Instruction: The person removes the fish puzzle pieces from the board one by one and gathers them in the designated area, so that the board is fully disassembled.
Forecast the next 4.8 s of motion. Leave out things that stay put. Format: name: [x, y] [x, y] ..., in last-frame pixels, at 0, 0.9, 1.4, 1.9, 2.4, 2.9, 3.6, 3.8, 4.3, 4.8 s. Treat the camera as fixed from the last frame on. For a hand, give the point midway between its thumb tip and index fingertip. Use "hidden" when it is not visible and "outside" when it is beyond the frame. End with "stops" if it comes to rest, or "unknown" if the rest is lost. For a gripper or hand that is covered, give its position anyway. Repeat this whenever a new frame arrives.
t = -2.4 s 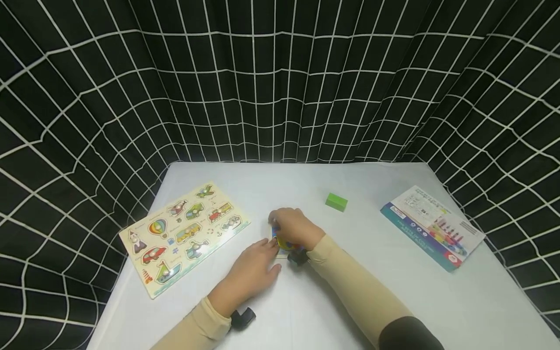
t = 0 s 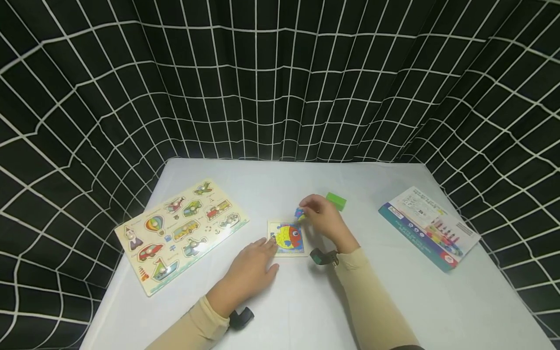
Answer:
blue corner puzzle piece: [299, 213] [314, 226] hidden hidden hidden hidden [314, 226] stops
blue, yellow and red fish-back puzzle piece: [285, 227] [285, 227] [286, 227] [286, 225] [283, 224] [298, 219] [330, 227] stops
right hand: [308, 209] [322, 220] [290, 229] [289, 229] [289, 225] [308, 216] [339, 223] [335, 220] [298, 232] [300, 233]

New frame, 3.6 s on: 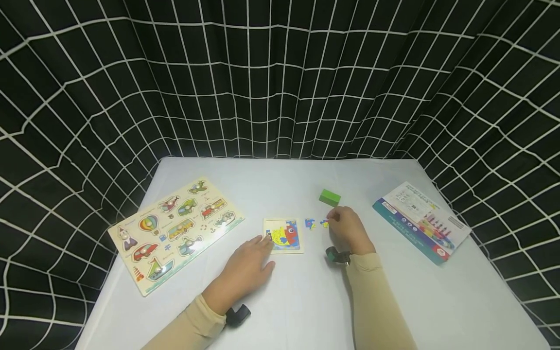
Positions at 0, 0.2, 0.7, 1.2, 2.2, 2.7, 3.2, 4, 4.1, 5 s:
blue corner puzzle piece with red patch: [292, 225] [292, 225] [292, 226] [292, 225] [338, 217] [345, 224] stops
blue and yellow fish-tail puzzle piece: [272, 234] [272, 234] [272, 234] [272, 234] [272, 234] [272, 234] [272, 234] [273, 233] [273, 232] [313, 236]
right hand: [335, 220] [330, 217] [293, 229] [295, 230] [345, 212] [352, 221] unknown

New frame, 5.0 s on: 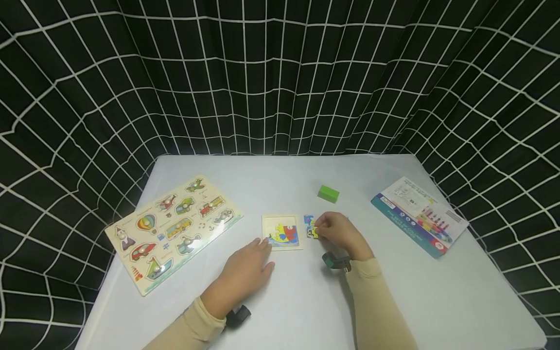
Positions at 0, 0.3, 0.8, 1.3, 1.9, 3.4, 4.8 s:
yellow fish-body puzzle piece: [281, 232] [281, 232] [281, 232] [281, 231] [281, 231] [317, 217] hidden
right hand: [322, 230] [321, 232] [322, 232] [289, 227] [287, 231] [323, 213] [295, 230]

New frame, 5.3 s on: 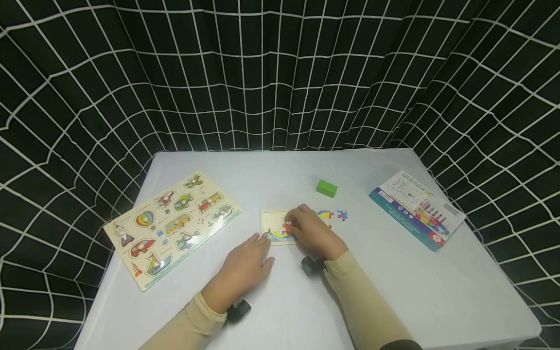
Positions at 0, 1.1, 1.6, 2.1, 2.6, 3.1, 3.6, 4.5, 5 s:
red fish-face puzzle piece: [288, 227] [343, 223] [343, 229] stops
blue patterned corner puzzle piece: [270, 236] [270, 236] [270, 236] [270, 236] [269, 236] [268, 236] [270, 236] [312, 242] hidden
right hand: [292, 226] [350, 220] [350, 227] [331, 221] [276, 236] [277, 233] [279, 232] [321, 240] [299, 234]

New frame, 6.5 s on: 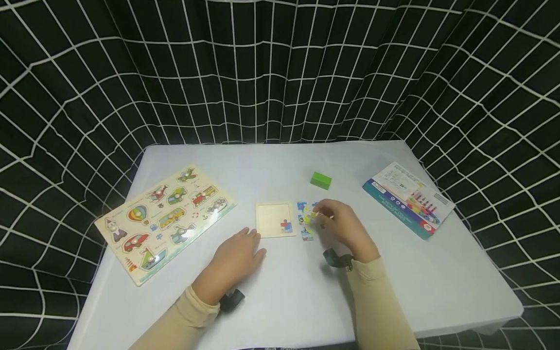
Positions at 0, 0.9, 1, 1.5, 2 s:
right hand: [320, 218] [325, 230] [313, 225] [292, 229] unknown

